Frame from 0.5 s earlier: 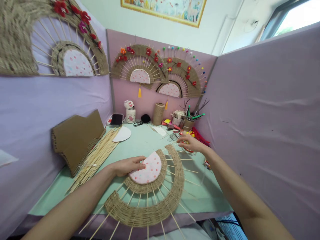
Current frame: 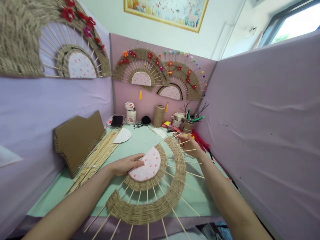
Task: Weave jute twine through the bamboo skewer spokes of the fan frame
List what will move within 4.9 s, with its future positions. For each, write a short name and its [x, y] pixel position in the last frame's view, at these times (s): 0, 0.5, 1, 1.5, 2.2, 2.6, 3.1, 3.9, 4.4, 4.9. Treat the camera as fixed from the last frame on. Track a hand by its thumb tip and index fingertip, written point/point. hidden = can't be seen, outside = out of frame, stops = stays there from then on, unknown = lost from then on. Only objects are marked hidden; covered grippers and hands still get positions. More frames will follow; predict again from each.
semicircular fan frame with bamboo spokes and woven jute: [152, 181] [151, 178] [151, 176] [150, 176] [150, 176] [150, 176] [150, 174] [150, 169] [150, 165] [149, 165]
strand of jute twine: [177, 137] [176, 140] [178, 145] [180, 143] [180, 144] [181, 144] [181, 143] [177, 146] [179, 144] [179, 143]
left hand: [145, 163]/[150, 158] [145, 160]/[149, 157] [146, 159]/[147, 158] [146, 159]/[147, 157] [146, 159]/[147, 157] [146, 159]/[147, 157] [145, 157]/[146, 156] [144, 154]/[145, 152] [143, 151]/[143, 149] [143, 151]/[142, 149]
right hand: [188, 132]/[177, 137] [185, 136]/[171, 141] [188, 136]/[174, 142] [183, 139]/[175, 142] [190, 138]/[184, 142] [191, 137]/[185, 142] [189, 138]/[183, 143] [185, 139]/[175, 145] [181, 142]/[180, 142] [183, 141]/[181, 142]

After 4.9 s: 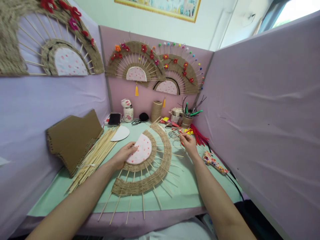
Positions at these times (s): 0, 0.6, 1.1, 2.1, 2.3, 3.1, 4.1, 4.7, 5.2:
semicircular fan frame with bamboo spokes and woven jute: [147, 161] [140, 146] [133, 139] [145, 149] [145, 149] hidden [141, 160] [143, 166] [142, 168]
strand of jute twine: [177, 137] [171, 135] [156, 147] [167, 125] [167, 131] [165, 139] [160, 140] stops
left hand: [140, 147]/[140, 145] [130, 138]/[131, 134] [121, 136]/[125, 129] [134, 142]/[136, 137] [134, 143]/[135, 138] unknown
right hand: [180, 136]/[179, 136] [172, 130]/[169, 132] [156, 150]/[154, 157] [163, 129]/[164, 120] [164, 131]/[163, 128] [159, 140]/[156, 139] [157, 141]/[154, 141] [159, 138]/[158, 138] [159, 138]/[157, 138]

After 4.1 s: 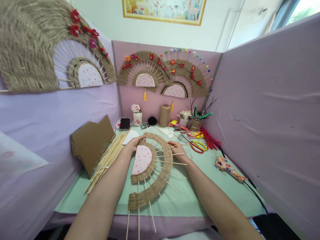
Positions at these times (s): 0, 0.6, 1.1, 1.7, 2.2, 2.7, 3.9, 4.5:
semicircular fan frame with bamboo spokes and woven jute: [151, 164] [154, 170] [154, 172] [150, 161] [148, 158] [148, 158] [149, 150] [148, 147]
strand of jute twine: [170, 143] [169, 143] [170, 142] [171, 143] [175, 146] hidden [175, 146] [177, 147]
left hand: [146, 136]/[145, 138] [141, 142]/[144, 142] [139, 155]/[147, 145] [142, 141]/[142, 139] [140, 139]/[137, 137] [140, 139]/[138, 137] [137, 136]/[133, 135] [135, 135]/[131, 134]
right hand: [167, 145]/[165, 144] [170, 142]/[168, 141] [169, 142]/[168, 142] [170, 142]/[167, 141] [176, 139]/[174, 138] unknown

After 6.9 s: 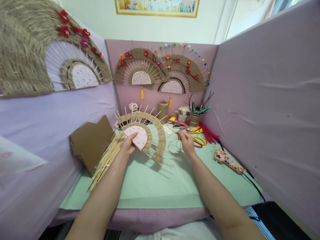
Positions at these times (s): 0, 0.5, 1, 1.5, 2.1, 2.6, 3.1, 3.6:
strand of jute twine: [175, 143] [173, 144] [172, 145] [176, 147] [172, 150] [172, 151] [172, 151] [175, 154]
right hand: [180, 132]/[175, 134] [177, 133]/[169, 137] [174, 136]/[170, 141] [182, 143]/[179, 145] [177, 149]/[169, 149] [177, 149]/[168, 148] [176, 150]/[168, 149] [176, 154]/[172, 155]

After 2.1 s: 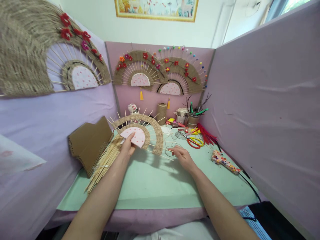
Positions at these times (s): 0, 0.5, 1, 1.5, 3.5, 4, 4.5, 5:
semicircular fan frame with bamboo spokes and woven jute: [140, 129] [141, 128] [140, 129] [140, 129] [142, 129] [142, 129] [144, 130] [146, 133]
strand of jute twine: [170, 151] [170, 151] [170, 151] [173, 155] stops
left hand: [135, 133]/[134, 131] [136, 133]/[136, 130] [135, 133]/[135, 130] [136, 133]/[134, 130] [138, 134]/[136, 131] [138, 133]/[136, 131] [139, 135]/[138, 132] [142, 136]/[142, 133]
right hand: [174, 150]/[167, 150] [174, 149]/[166, 149] [174, 150]/[166, 150] [174, 155]/[170, 155] [175, 153]/[173, 157] [174, 157]/[176, 162] [173, 157]/[173, 159] [173, 156]/[173, 160]

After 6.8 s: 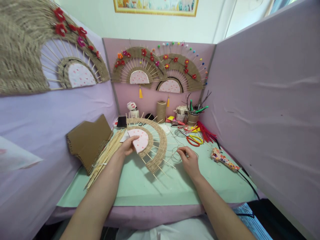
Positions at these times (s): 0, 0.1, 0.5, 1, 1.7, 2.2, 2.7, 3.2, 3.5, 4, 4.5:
semicircular fan frame with bamboo spokes and woven jute: [149, 137] [149, 137] [154, 139] [156, 136] [152, 140] [150, 143] [152, 148] [149, 147] [144, 142] [144, 143] [144, 145]
strand of jute twine: [177, 153] [176, 153] [177, 154] [178, 153] [178, 153] [178, 152] [177, 154] [175, 151] [170, 144] [174, 146] [175, 146]
left hand: [140, 137]/[141, 133] [140, 137]/[142, 133] [144, 139]/[146, 136] [143, 134]/[146, 134] [141, 135]/[143, 134] [140, 135]/[143, 136] [143, 138]/[146, 139] [140, 137]/[145, 137] [134, 134]/[140, 134] [136, 136]/[139, 136] [136, 137]/[139, 137]
right hand: [179, 150]/[178, 152] [179, 150]/[178, 152] [176, 151]/[175, 154] [178, 151]/[176, 154] [183, 148]/[182, 149] [184, 148]/[183, 149] [179, 151]/[177, 152] [175, 144]/[174, 146] [169, 135]/[166, 137] [174, 137]/[173, 138] [176, 135]/[175, 136]

